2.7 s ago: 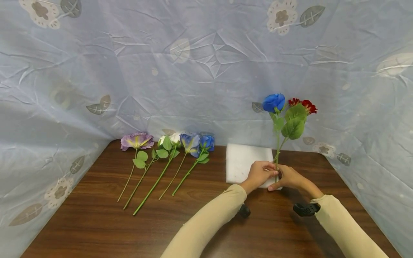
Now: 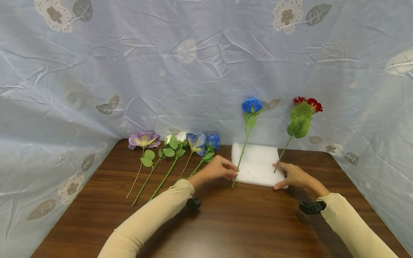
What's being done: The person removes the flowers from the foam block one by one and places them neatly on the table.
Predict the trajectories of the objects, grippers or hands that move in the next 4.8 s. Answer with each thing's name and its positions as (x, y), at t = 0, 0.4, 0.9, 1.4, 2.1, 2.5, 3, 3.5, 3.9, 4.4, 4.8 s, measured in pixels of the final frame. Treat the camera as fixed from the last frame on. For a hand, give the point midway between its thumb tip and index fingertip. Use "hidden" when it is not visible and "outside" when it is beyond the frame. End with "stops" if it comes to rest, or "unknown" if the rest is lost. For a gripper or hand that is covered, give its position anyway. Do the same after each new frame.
blue rose with green stem: (248, 135) (240, 140) (231, 147) (226, 153) (223, 158) stops
left hand: (237, 172) (228, 177) (219, 183) (213, 187) (209, 190) (207, 189) (206, 188) (206, 188) (208, 187) (214, 181) (232, 173)

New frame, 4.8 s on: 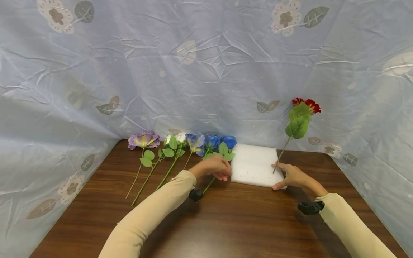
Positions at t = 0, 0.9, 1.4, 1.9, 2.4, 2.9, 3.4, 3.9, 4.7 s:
red flower with large leaves: (296, 129) (296, 129) (296, 129) (288, 127) (287, 127) (286, 127) (284, 124) (282, 121) (275, 124)
left hand: (231, 173) (265, 158) (274, 155) (275, 156) (276, 160) (275, 161) (275, 158) (269, 154) (257, 157)

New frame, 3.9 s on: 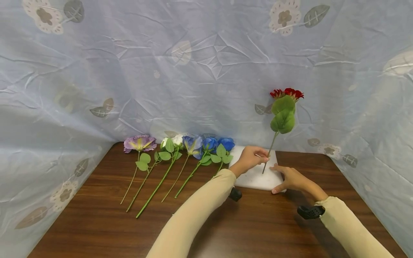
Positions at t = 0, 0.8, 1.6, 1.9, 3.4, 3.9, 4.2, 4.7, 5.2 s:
red flower with large leaves: (281, 124) (274, 127) (268, 129) (261, 129) (207, 121) (182, 118) (169, 120) (146, 121) (131, 128)
left hand: (268, 157) (256, 160) (250, 162) (245, 162) (197, 155) (175, 154) (161, 155) (141, 157) (126, 163)

